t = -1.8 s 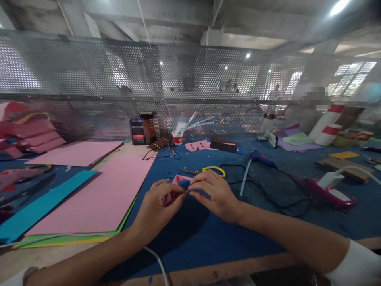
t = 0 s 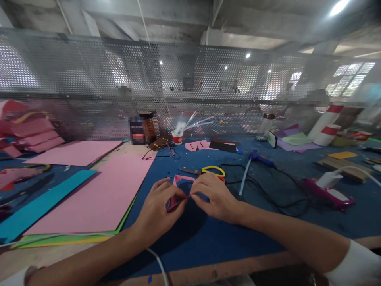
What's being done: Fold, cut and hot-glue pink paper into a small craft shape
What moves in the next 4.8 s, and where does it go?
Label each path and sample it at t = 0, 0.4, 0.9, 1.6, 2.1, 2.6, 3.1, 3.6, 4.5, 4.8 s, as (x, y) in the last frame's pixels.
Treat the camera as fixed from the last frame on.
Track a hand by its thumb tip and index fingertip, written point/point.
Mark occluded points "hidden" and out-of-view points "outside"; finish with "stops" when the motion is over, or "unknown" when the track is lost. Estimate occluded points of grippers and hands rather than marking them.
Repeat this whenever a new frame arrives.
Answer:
pink paper glasses: (180, 190) (180, 190) (180, 191) (180, 191) (180, 190) (181, 190) (181, 189) (181, 189) (178, 199) (184, 190)
left hand: (184, 199)/(185, 201) (183, 198)/(184, 201) (182, 195)/(182, 198) (183, 197)/(184, 200) (183, 198)/(184, 202) (184, 198)/(185, 202) (184, 198)/(186, 201) (185, 199)/(187, 201) (171, 185)/(181, 187) (172, 184)/(179, 186)
right hand: (194, 197)/(192, 198) (192, 195)/(193, 197) (192, 194)/(189, 193) (191, 199)/(189, 197) (190, 197)/(190, 197) (190, 196)/(192, 199) (190, 200)/(189, 199) (190, 198)/(191, 197) (195, 198)/(196, 200) (205, 182)/(197, 170)

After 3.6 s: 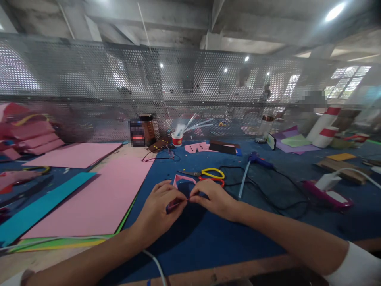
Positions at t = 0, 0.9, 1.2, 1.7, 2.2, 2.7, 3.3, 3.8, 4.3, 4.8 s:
pink paper glasses: (180, 191) (177, 201) (183, 192) (185, 189) (182, 188) (184, 191) stops
left hand: (184, 201)/(186, 203) (170, 187)/(180, 189) (172, 186)/(178, 188) (174, 188)/(181, 185) (168, 177)/(174, 171) (168, 175)/(172, 171) (170, 178)/(176, 177) (170, 180)/(174, 176) (173, 179)/(176, 177) (187, 176)/(192, 175)
right hand: (190, 200)/(191, 199) (195, 200)/(196, 202) (205, 184)/(197, 172) (196, 189)/(193, 183) (200, 184)/(199, 184) (203, 184)/(202, 186) (205, 173)/(203, 175) (203, 178)/(201, 178) (201, 180)/(200, 180) (200, 185)/(198, 185)

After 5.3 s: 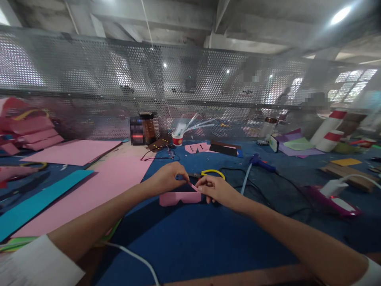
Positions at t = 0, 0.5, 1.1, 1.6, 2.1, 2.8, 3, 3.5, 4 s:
left hand: (186, 181)/(189, 183) (187, 182)/(189, 185) (188, 181)/(191, 184) (188, 182)/(190, 185) (188, 183)/(190, 185) (179, 173)/(182, 170) (169, 178)/(171, 177) (166, 198)/(171, 194) (164, 203)/(170, 194)

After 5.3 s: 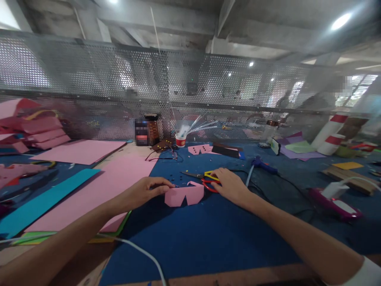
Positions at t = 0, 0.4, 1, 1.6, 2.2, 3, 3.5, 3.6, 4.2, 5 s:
pink paper glasses: (185, 195) (184, 194) (183, 195) (184, 195) (188, 198) (190, 207) (189, 217) (189, 215) (189, 213) (189, 198)
yellow and red handled scissors: (208, 180) (208, 180) (213, 162) (208, 161) stops
left hand: (171, 187)/(175, 188) (171, 187)/(174, 190) (170, 186)/(173, 192) (171, 186)/(172, 195) (174, 188)/(175, 196) (175, 201)/(175, 204) (173, 216)/(176, 215) (173, 217)/(175, 216) (173, 213)/(173, 215) (175, 199)/(172, 203)
right hand: (214, 182)/(212, 177) (214, 182)/(212, 176) (217, 165)/(215, 159) (212, 163)/(210, 159) (202, 187)/(201, 190) (216, 174)/(212, 174) (239, 156)/(237, 157) (240, 156)/(237, 157) (243, 154)/(240, 155) (262, 167)/(264, 162)

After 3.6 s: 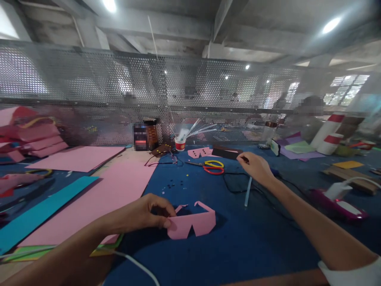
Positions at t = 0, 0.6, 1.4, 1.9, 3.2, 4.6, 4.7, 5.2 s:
pink paper glasses: (191, 223) (191, 220) (191, 205) (188, 194) (182, 190) stops
blue hot glue gun: (264, 167) (264, 166) (263, 165) (265, 153) (218, 192) stops
left hand: (175, 226)/(176, 225) (175, 222)/(174, 223) (176, 207)/(174, 211) (173, 197)/(170, 202) (168, 190)/(168, 194) stops
right hand: (240, 159)/(238, 160) (243, 156)/(240, 157) (263, 169)/(265, 164) (261, 157)/(263, 152) (214, 200)/(220, 203) stops

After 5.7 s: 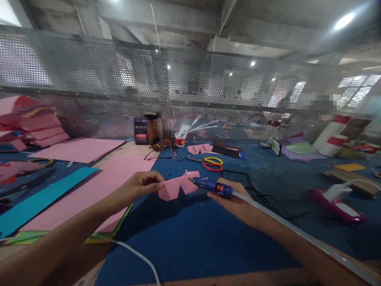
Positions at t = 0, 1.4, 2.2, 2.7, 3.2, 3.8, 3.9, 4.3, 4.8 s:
pink paper glasses: (179, 185) (163, 161) (163, 163) (163, 163) (162, 163) (168, 170) (169, 171) (171, 174) (172, 175)
blue hot glue gun: (213, 187) (198, 172) (196, 173) (195, 172) (201, 169) (207, 173) (207, 174) (203, 179) (202, 179)
left hand: (165, 184)/(164, 189) (151, 165)/(150, 170) (152, 166)/(149, 171) (152, 166)/(149, 172) (151, 166)/(149, 171) (157, 172)/(157, 176) (158, 173)/(158, 177) (160, 174)/(160, 179) (160, 176)/(160, 180)
right hand: (211, 194)/(218, 197) (196, 181)/(202, 183) (193, 180)/(200, 182) (193, 180)/(197, 180) (199, 178)/(202, 179) (203, 182)/(203, 178) (202, 183)/(202, 177) (202, 187)/(205, 186) (201, 188)/(203, 186)

